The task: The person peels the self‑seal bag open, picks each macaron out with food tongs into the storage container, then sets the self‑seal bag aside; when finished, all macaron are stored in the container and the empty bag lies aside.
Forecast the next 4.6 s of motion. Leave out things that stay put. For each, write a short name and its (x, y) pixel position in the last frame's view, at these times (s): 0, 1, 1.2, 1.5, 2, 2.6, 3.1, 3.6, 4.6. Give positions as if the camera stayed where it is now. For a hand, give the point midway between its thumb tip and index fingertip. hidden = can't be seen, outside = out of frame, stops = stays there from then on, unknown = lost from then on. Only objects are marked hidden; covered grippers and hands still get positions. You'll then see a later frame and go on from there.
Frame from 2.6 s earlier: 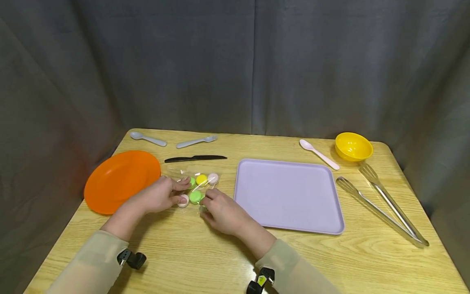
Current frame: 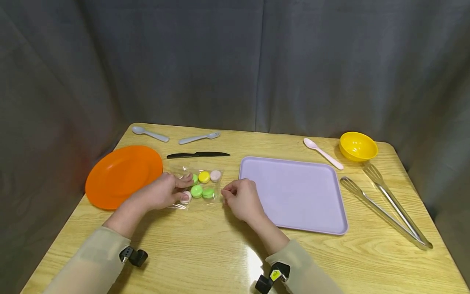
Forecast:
right hand: (223, 190) (221, 177) (220, 175) (226, 175) (226, 173) (232, 172) (223, 192) stops

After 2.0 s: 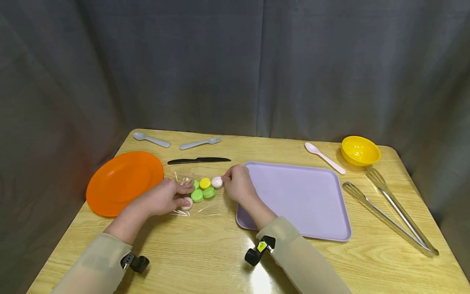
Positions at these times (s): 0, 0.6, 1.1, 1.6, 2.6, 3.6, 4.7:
right hand: (227, 178) (233, 177) (224, 197) stops

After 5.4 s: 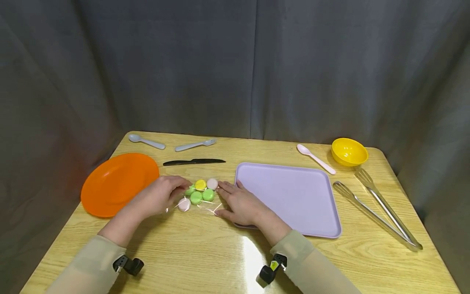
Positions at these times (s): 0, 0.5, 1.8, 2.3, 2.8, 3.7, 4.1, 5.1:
metal food tongs: (379, 209) (379, 209) (379, 209) (379, 209) (379, 209) (374, 203) (373, 195) (293, 196)
right hand: (218, 197) (219, 197) (299, 190) (340, 194) (371, 199) (373, 209) (372, 209) (302, 202)

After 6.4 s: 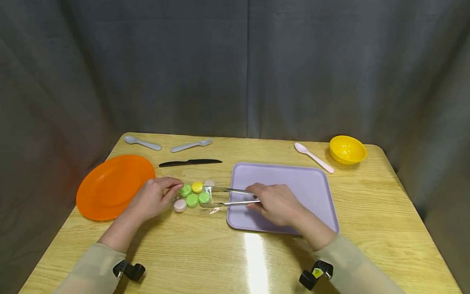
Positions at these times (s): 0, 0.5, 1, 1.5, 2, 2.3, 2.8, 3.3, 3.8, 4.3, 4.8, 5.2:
metal food tongs: (234, 197) (231, 197) (244, 193) (273, 187) (287, 178) (289, 177) (272, 187) (247, 194) (237, 190) (236, 188) (242, 192) (262, 189)
green macaron: (204, 198) (205, 197) (217, 193) (245, 184) (262, 172) stops
pink macaron: (209, 185) (209, 185) (209, 185) (209, 185) (209, 185) (209, 185) (209, 185) (209, 185) (209, 185) (209, 186) (214, 189) (233, 185)
right hand: (247, 195) (244, 198) (258, 195) (284, 189) (296, 183) (298, 184) (283, 191) (259, 197) (249, 193) (247, 192) (255, 194) (275, 194)

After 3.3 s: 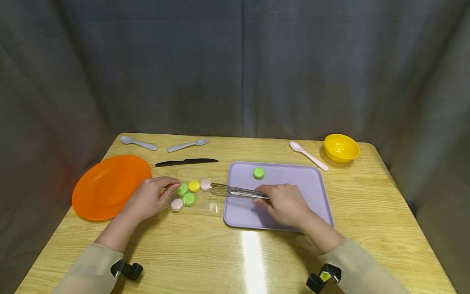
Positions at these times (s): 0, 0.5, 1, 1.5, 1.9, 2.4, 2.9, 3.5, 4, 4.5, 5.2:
metal food tongs: (243, 193) (233, 189) (232, 187) (238, 190) (258, 188) (298, 179) (308, 182) (301, 181) (270, 193) (245, 192) (224, 189)
pink macaron: (206, 185) (206, 185) (206, 185) (210, 188) (229, 183) (268, 171) (281, 174) stops
right hand: (255, 195) (245, 191) (243, 190) (250, 193) (271, 192) (306, 185) (317, 187) (308, 189) (279, 197) (256, 194) (237, 191)

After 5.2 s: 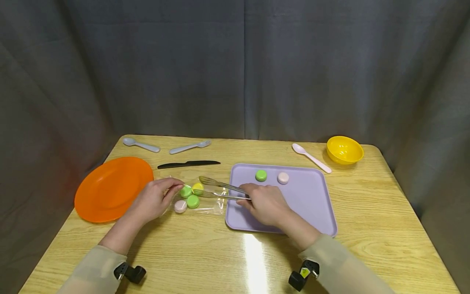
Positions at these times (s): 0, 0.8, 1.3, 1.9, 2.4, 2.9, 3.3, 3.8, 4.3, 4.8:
metal food tongs: (226, 191) (224, 191) (245, 193) (287, 188) (323, 185) (332, 190) (332, 189) (324, 187) (294, 192) (262, 193)
yellow macaron: (198, 189) (199, 188) (217, 188) (255, 178) (290, 172) (302, 177) stops
right hand: (239, 194) (239, 194) (258, 196) (297, 193) (330, 191) (338, 195) (338, 196) (330, 194) (303, 197) (274, 196)

